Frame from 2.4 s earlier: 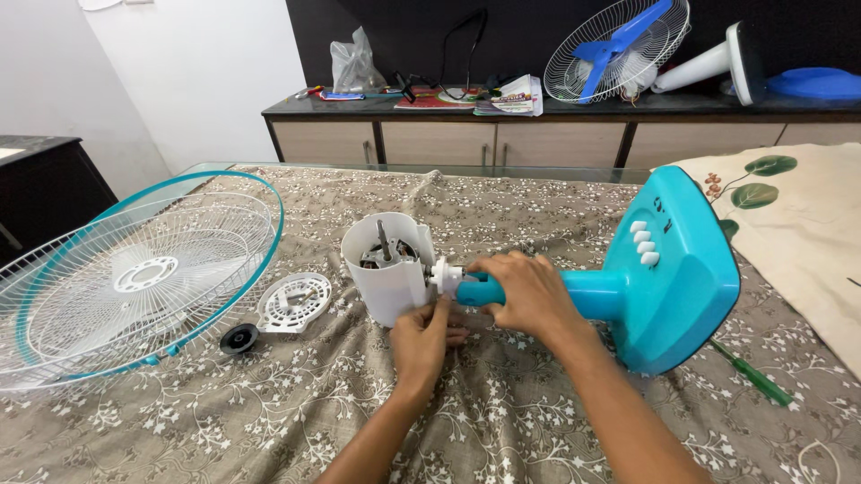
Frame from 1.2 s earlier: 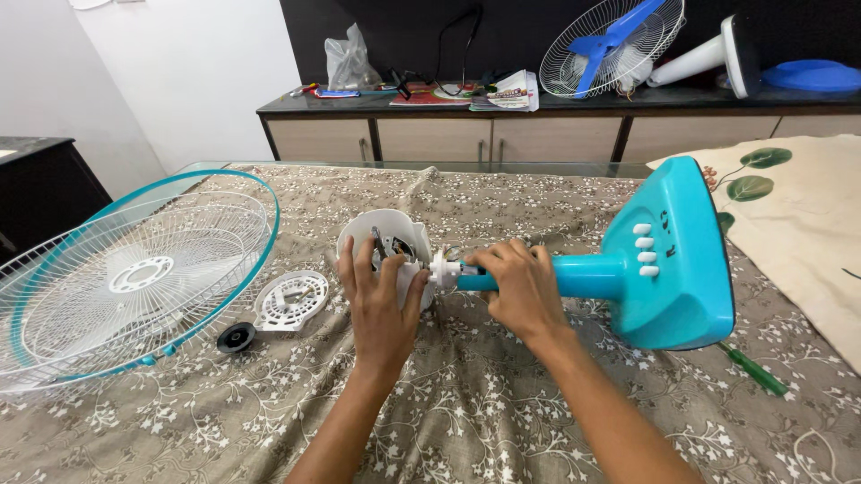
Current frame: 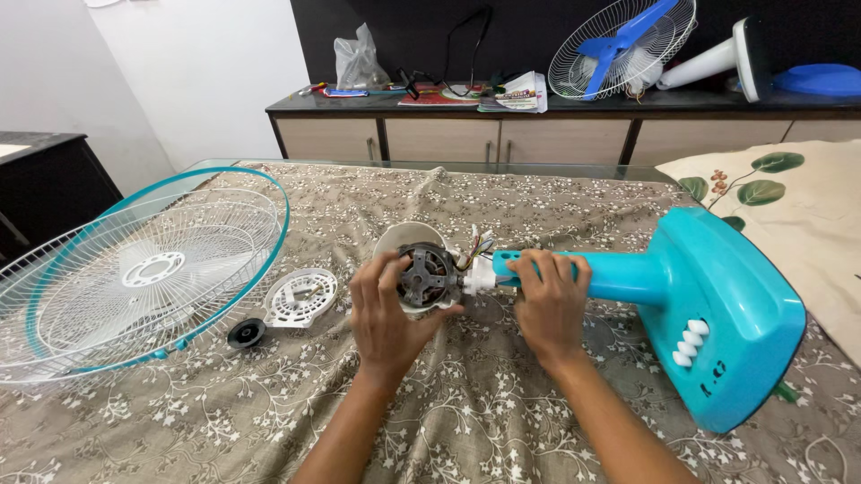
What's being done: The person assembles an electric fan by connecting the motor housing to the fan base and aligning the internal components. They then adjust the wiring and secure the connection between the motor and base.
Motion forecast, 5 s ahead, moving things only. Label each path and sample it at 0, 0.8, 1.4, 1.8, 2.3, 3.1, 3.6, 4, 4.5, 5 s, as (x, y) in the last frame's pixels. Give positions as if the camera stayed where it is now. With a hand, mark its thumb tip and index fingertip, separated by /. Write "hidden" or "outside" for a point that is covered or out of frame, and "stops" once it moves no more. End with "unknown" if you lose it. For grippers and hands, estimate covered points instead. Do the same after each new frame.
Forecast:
white fan motor housing: (420, 269) (433, 277) (437, 283) (428, 285) (438, 289) (434, 292) (431, 289) stops
left hand: (465, 310)/(402, 258) (456, 333)/(433, 273) (402, 360)/(444, 283) (495, 288)/(499, 248) (486, 272)/(499, 254) (488, 270)/(491, 265) (486, 270)/(493, 262) (492, 251)/(499, 242) (503, 321)/(508, 320) (485, 293)/(508, 299)
right hand: (529, 282)/(513, 263) (538, 287)/(531, 253) (542, 288)/(534, 260) (543, 290)/(533, 265) (537, 288)/(529, 265) (540, 291)/(529, 268) (539, 292)/(529, 270) (540, 302)/(527, 274) (530, 311)/(536, 288) (580, 282)/(582, 289)

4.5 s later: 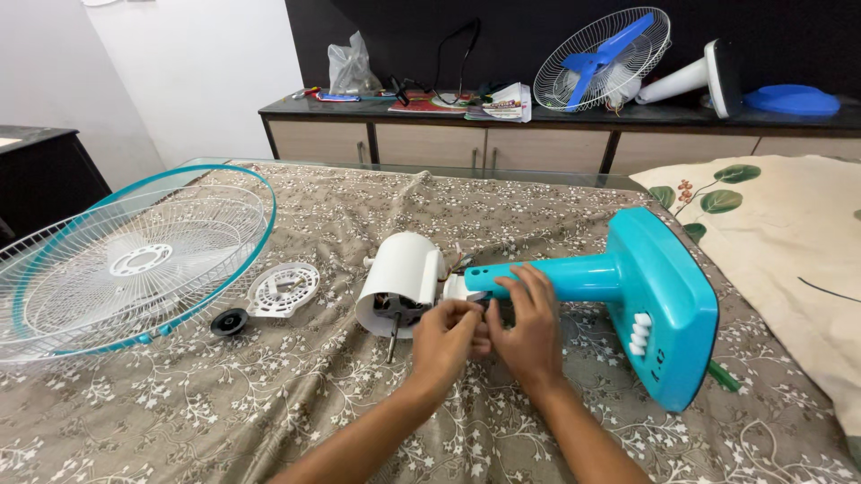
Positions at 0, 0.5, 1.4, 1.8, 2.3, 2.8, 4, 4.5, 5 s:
teal fan base with stand: (635, 292) (638, 293) (638, 271) (634, 259) (629, 262) (634, 264) (651, 259) (647, 259) (642, 261)
left hand: (473, 314)/(479, 314) (461, 290)/(483, 297) (448, 272)/(477, 261) (446, 274)/(479, 262) (443, 276)/(478, 264) (445, 276)/(481, 266) stops
right hand: (498, 305)/(504, 283) (547, 281)/(550, 289) (550, 267)/(556, 262) (557, 261)/(555, 258) (556, 265)/(553, 268) (558, 267)/(553, 271) (571, 265)/(566, 267) (565, 267)/(560, 270) (561, 267)/(559, 272)

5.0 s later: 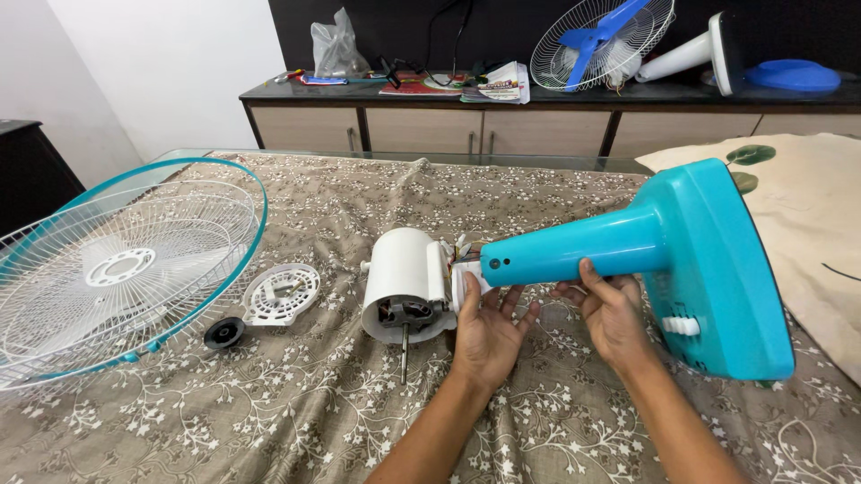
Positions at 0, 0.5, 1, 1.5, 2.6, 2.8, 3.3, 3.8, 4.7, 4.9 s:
teal fan base with stand: (678, 253) (681, 253) (668, 259) (667, 258) (662, 255) (660, 255) (653, 253) (646, 256) (639, 252) (639, 252)
left hand: (462, 275)/(499, 266) (465, 274)/(499, 266) (465, 276)/(502, 270) (455, 274)/(498, 270) (459, 280)/(498, 268) (459, 280)/(499, 268) (467, 283)/(504, 278) (469, 282)/(504, 285) (486, 269)/(483, 281) (378, 254)/(372, 265)
right hand: (586, 262)/(583, 266) (589, 261)/(586, 266) (576, 265)/(569, 267) (576, 269)/(570, 270) (570, 264)/(560, 268) (569, 265)/(561, 268) (568, 261)/(561, 267) (565, 261)/(558, 266) (512, 301)/(521, 312) (504, 303)/(509, 306)

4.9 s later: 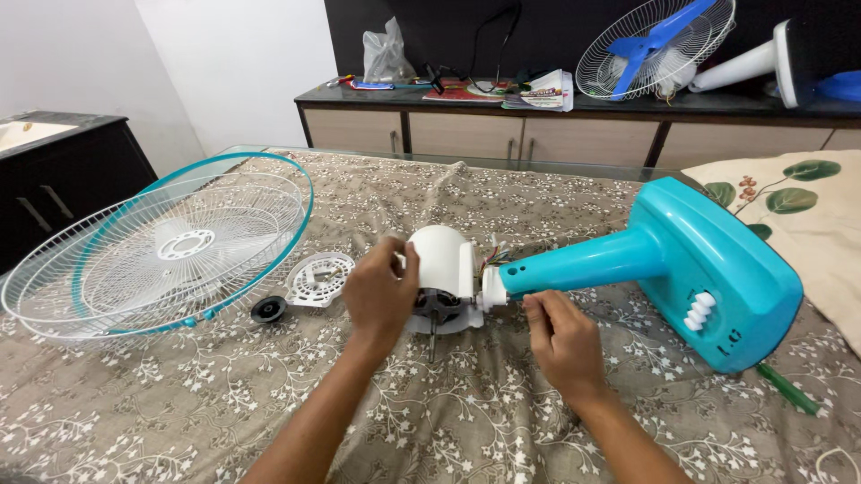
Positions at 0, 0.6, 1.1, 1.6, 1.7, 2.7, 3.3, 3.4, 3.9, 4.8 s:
white wing screw: (323, 274) (323, 274) (306, 273) (369, 237) (418, 246) (525, 258) (516, 261) (520, 256) stops
left hand: (411, 245)/(405, 255) (311, 276)/(300, 262) (307, 268)/(298, 260) (361, 249)/(364, 228) (411, 255)/(417, 232) (532, 304)/(540, 302) (517, 300)/(524, 293) (518, 300)/(521, 292) (522, 305)/(522, 293) (524, 308)/(522, 295)
right hand: (527, 299)/(532, 303) (518, 301)/(525, 300) (519, 302)/(524, 299) (520, 302)/(526, 297) (519, 307)/(525, 293) (534, 265)/(524, 247) (533, 259)/(506, 246) (532, 254)/(516, 243) (526, 262)/(513, 249) (511, 264)/(523, 256)

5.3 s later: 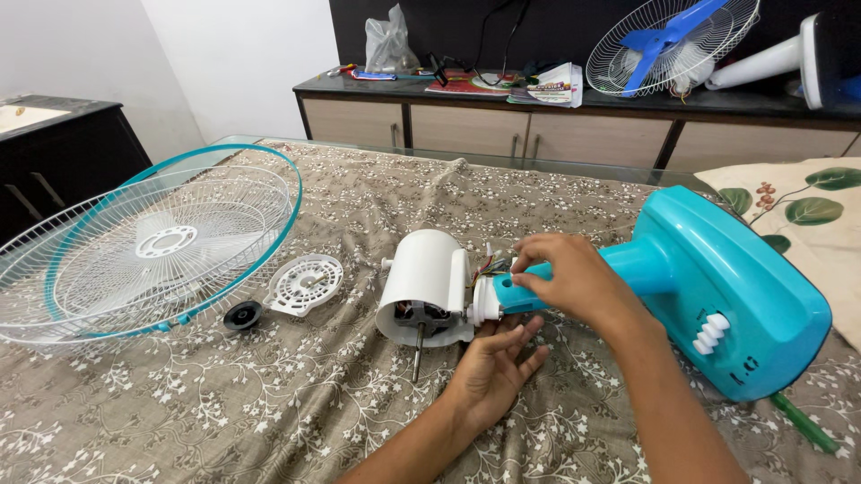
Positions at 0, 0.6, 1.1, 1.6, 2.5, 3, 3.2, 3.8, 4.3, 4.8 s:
right hand: (516, 282)/(517, 266) (535, 273)/(520, 261) (525, 280)/(518, 268) (518, 278)/(505, 244) (517, 276)/(505, 252) (513, 274)/(507, 254) (513, 273)/(512, 254) (518, 266)/(495, 254) (525, 268)/(512, 247) (520, 275)/(511, 254)

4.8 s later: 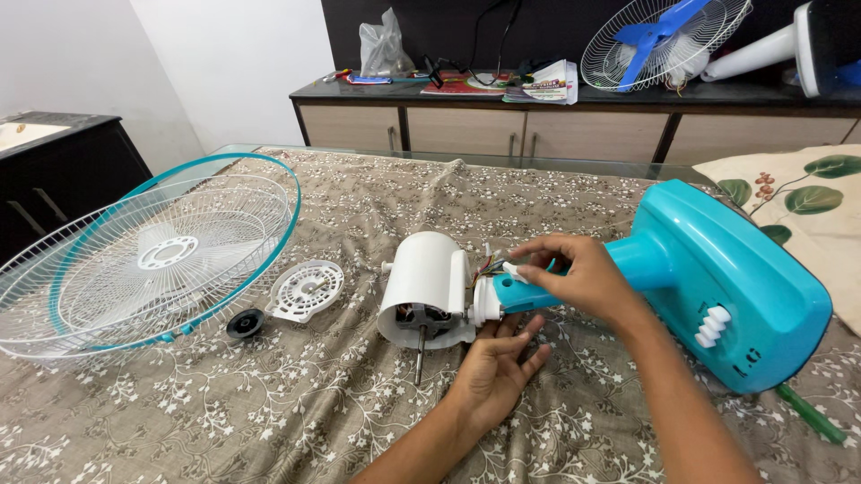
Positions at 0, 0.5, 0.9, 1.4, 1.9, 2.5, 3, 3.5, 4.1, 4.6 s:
right hand: (521, 276)/(512, 255) (519, 264)/(498, 255) (525, 264)/(513, 248) (525, 273)/(515, 250) (523, 277)/(498, 263) (518, 285)/(510, 256) (511, 282)/(504, 248) (522, 292)/(487, 263) (521, 291)/(502, 235) (508, 292)/(509, 233)

